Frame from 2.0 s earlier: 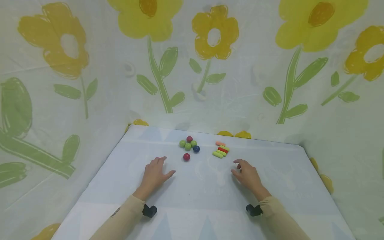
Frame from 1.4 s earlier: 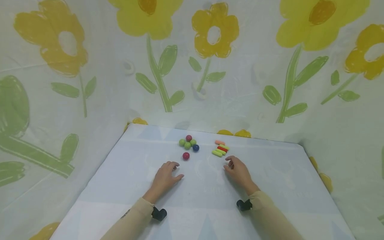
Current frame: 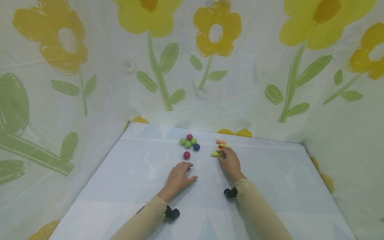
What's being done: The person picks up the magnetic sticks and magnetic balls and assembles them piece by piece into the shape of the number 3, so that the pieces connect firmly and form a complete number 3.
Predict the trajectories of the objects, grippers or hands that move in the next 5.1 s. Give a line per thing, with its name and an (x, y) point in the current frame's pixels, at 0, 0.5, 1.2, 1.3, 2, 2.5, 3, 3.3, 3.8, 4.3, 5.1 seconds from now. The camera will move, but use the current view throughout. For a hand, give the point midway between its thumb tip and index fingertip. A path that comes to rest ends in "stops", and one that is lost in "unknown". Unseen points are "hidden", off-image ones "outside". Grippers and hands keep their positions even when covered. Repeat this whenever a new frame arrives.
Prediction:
yellow-green magnetic stick: (215, 154) (215, 156) (215, 164) (214, 167) (212, 176) (211, 181) (210, 185) stops
left hand: (194, 172) (194, 173) (196, 174) (197, 174) (201, 176) (204, 179) (206, 184) stops
right hand: (218, 156) (218, 157) (217, 167) (217, 168) (214, 178) (214, 183) (212, 186) (212, 187) (213, 187) (213, 186) (212, 176)

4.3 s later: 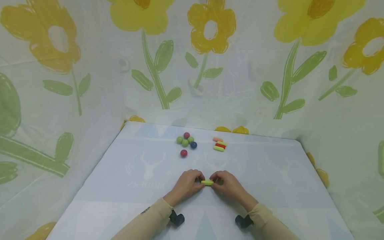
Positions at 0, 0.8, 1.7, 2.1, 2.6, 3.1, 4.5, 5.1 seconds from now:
dark blue magnetic ball: (194, 145) (194, 145) (194, 145) (194, 145) (194, 145) (194, 145) (198, 150) (202, 157)
right hand: (210, 184) (209, 174) (204, 158) (201, 153) (198, 147) (194, 146) (196, 151) (201, 158)

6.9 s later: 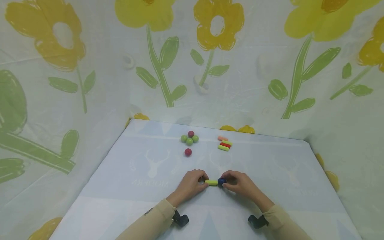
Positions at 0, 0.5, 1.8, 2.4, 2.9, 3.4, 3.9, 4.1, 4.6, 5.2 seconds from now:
yellow-green magnetic stick: (211, 183) (211, 182) (207, 182) (204, 182) (201, 181) stops
dark blue magnetic ball: (221, 182) (221, 182) (217, 182) (215, 182) (214, 182) stops
left hand: (207, 183) (207, 184) (206, 183) (203, 180) (190, 169) (185, 159) (186, 152) (187, 151) (188, 153) (189, 160)
right hand: (221, 183) (219, 183) (216, 183) (214, 183) (213, 183) stops

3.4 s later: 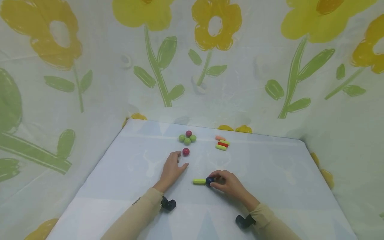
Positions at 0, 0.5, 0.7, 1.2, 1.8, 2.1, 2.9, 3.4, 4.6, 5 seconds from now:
red magnetic ball: (186, 152) (186, 152) (186, 152) (186, 152) (187, 158) (187, 162) (187, 171) (186, 175) stops
left hand: (183, 159) (184, 152) (185, 151) (186, 153) (187, 160) (187, 163) (186, 173) (186, 176) stops

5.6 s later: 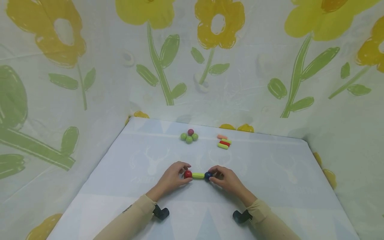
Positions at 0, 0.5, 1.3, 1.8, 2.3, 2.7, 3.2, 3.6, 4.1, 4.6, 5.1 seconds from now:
yellow-green magnetic stick: (223, 145) (223, 145) (223, 145) (223, 145) (223, 145) (223, 145) (223, 145) (221, 146) (220, 148) (217, 154) (213, 162)
left hand: (190, 174) (201, 175) (206, 176) stops
right hand: (208, 176) (208, 176) (209, 176) (209, 176) (211, 173) (221, 160) (223, 148) (222, 147) (220, 149) (216, 156) (213, 164)

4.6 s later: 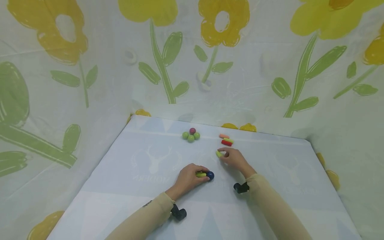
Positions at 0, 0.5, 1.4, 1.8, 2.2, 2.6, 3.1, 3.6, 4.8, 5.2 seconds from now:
yellow-green magnetic stick: (219, 154) (215, 162) (211, 163) stops
right hand: (218, 156) (215, 163) (210, 164) (209, 164) (209, 164) (210, 164) (209, 164) (209, 164) (206, 145) (202, 141)

